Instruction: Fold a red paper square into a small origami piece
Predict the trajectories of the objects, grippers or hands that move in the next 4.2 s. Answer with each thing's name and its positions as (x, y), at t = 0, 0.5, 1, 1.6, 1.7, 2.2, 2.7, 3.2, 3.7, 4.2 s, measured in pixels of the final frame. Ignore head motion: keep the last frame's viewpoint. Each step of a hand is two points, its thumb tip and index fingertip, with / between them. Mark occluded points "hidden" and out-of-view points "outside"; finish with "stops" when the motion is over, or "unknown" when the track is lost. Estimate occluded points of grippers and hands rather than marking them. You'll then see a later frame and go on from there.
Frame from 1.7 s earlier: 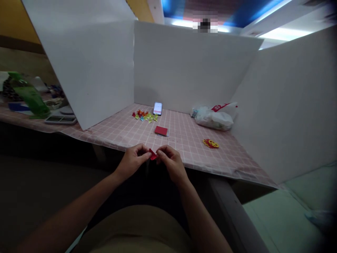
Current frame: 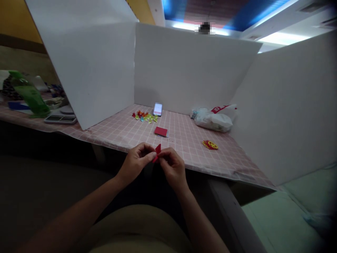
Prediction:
small folded red origami paper: (157, 152) (158, 157) (157, 157) (157, 160) (157, 160) (155, 164) (153, 166) (150, 164) (151, 167) (150, 167)
left hand: (156, 154)/(155, 153) (158, 158)/(157, 158) (159, 159)/(156, 161) (156, 160)/(151, 167) (156, 160)/(150, 167) (157, 162)/(151, 168) (154, 162)/(149, 170) (149, 159)/(145, 170) (153, 164)/(149, 166) (151, 162)/(149, 172)
right hand: (160, 158)/(159, 158) (160, 153)/(162, 159) (161, 152)/(160, 160) (162, 153)/(161, 162) (161, 154)/(161, 162) (157, 156)/(157, 165) (155, 158)/(156, 169) (156, 158)/(156, 167) (153, 161)/(155, 174) (153, 164)/(153, 166)

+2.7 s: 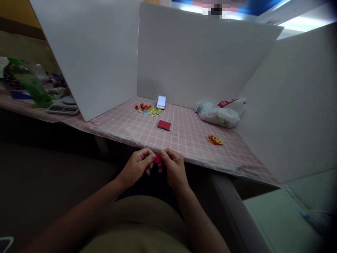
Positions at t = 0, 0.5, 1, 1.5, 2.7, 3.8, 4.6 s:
left hand: (158, 155)/(153, 163) (153, 152)/(149, 162) (157, 157)/(153, 159) (155, 155)/(153, 164) (158, 160)/(156, 167) (159, 162)/(156, 169) (159, 160)/(154, 168)
right hand: (159, 151)/(160, 162) (160, 151)/(160, 160) (157, 154)/(159, 167) (157, 157)/(157, 159) (160, 156)/(159, 162) (157, 158)/(159, 166) (161, 157)/(162, 169)

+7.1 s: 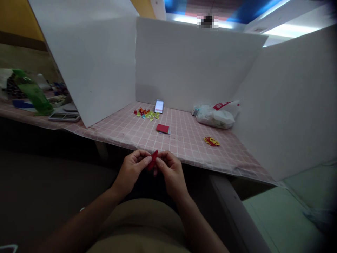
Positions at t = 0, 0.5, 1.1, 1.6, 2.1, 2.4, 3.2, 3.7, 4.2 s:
small folded red origami paper: (153, 160) (153, 160) (152, 157) (154, 166) (154, 167) (154, 168) (154, 171) (153, 174) (156, 169)
left hand: (152, 157)/(151, 159) (151, 158)/(150, 155) (152, 158)/(152, 162) (155, 163)/(153, 169) (155, 165)/(152, 171) (155, 166)/(152, 171) (157, 168)/(155, 175) (157, 171)/(152, 178) (158, 171)/(158, 172)
right hand: (155, 158)/(155, 159) (154, 159)/(155, 162) (152, 161)/(153, 161) (157, 157)/(156, 164) (157, 159)/(156, 165) (156, 159)/(156, 165) (157, 159)/(156, 168) (155, 159)/(159, 171) (157, 158)/(159, 168)

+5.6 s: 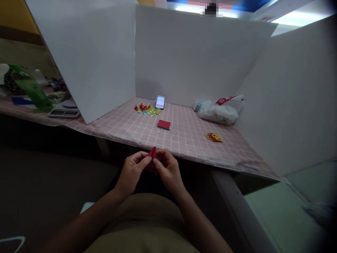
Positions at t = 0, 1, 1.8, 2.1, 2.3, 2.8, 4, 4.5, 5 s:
small folded red origami paper: (152, 154) (154, 157) (154, 158) (155, 157) (155, 158) (156, 158) hidden (153, 164) (153, 161)
right hand: (153, 159)/(153, 157) (158, 156)/(158, 158) (162, 159)/(158, 161) (160, 157)/(159, 157) (161, 156)/(158, 158) (162, 159)/(158, 162) (158, 162)/(154, 165) stops

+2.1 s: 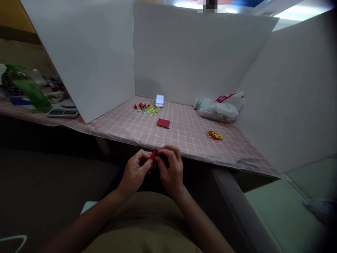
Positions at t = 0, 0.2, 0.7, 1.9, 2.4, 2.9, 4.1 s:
left hand: (155, 159)/(153, 162) (154, 160)/(153, 163) (155, 159)/(153, 163) (155, 160)/(158, 156) (151, 160)/(154, 156) (149, 156)/(152, 152) (154, 154)/(158, 155)
right hand: (160, 156)/(158, 155) (160, 155)/(158, 156) (161, 158)/(157, 161) (158, 160)/(153, 164) (156, 161)/(154, 165) (157, 161)/(153, 164) (157, 157)/(154, 158)

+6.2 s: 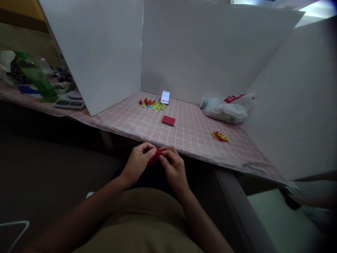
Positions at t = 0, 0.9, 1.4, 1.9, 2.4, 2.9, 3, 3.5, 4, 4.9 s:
small folded red origami paper: (156, 155) (156, 159) (156, 159) (160, 157) (160, 161) (161, 162) (161, 161) (161, 162) (160, 164) (159, 164)
left hand: (159, 150)/(157, 154) (159, 152)/(157, 156) (160, 152)/(158, 155) (162, 152)/(161, 155) (163, 154)/(162, 156) stops
right hand: (161, 155)/(158, 159) (160, 159)/(159, 162) (159, 158)/(156, 160) (168, 151)/(165, 154) (161, 156)/(162, 156) (161, 156)/(162, 158) (161, 156)/(162, 158) (162, 156)/(162, 158) (160, 157)/(162, 160) (160, 157)/(162, 161)

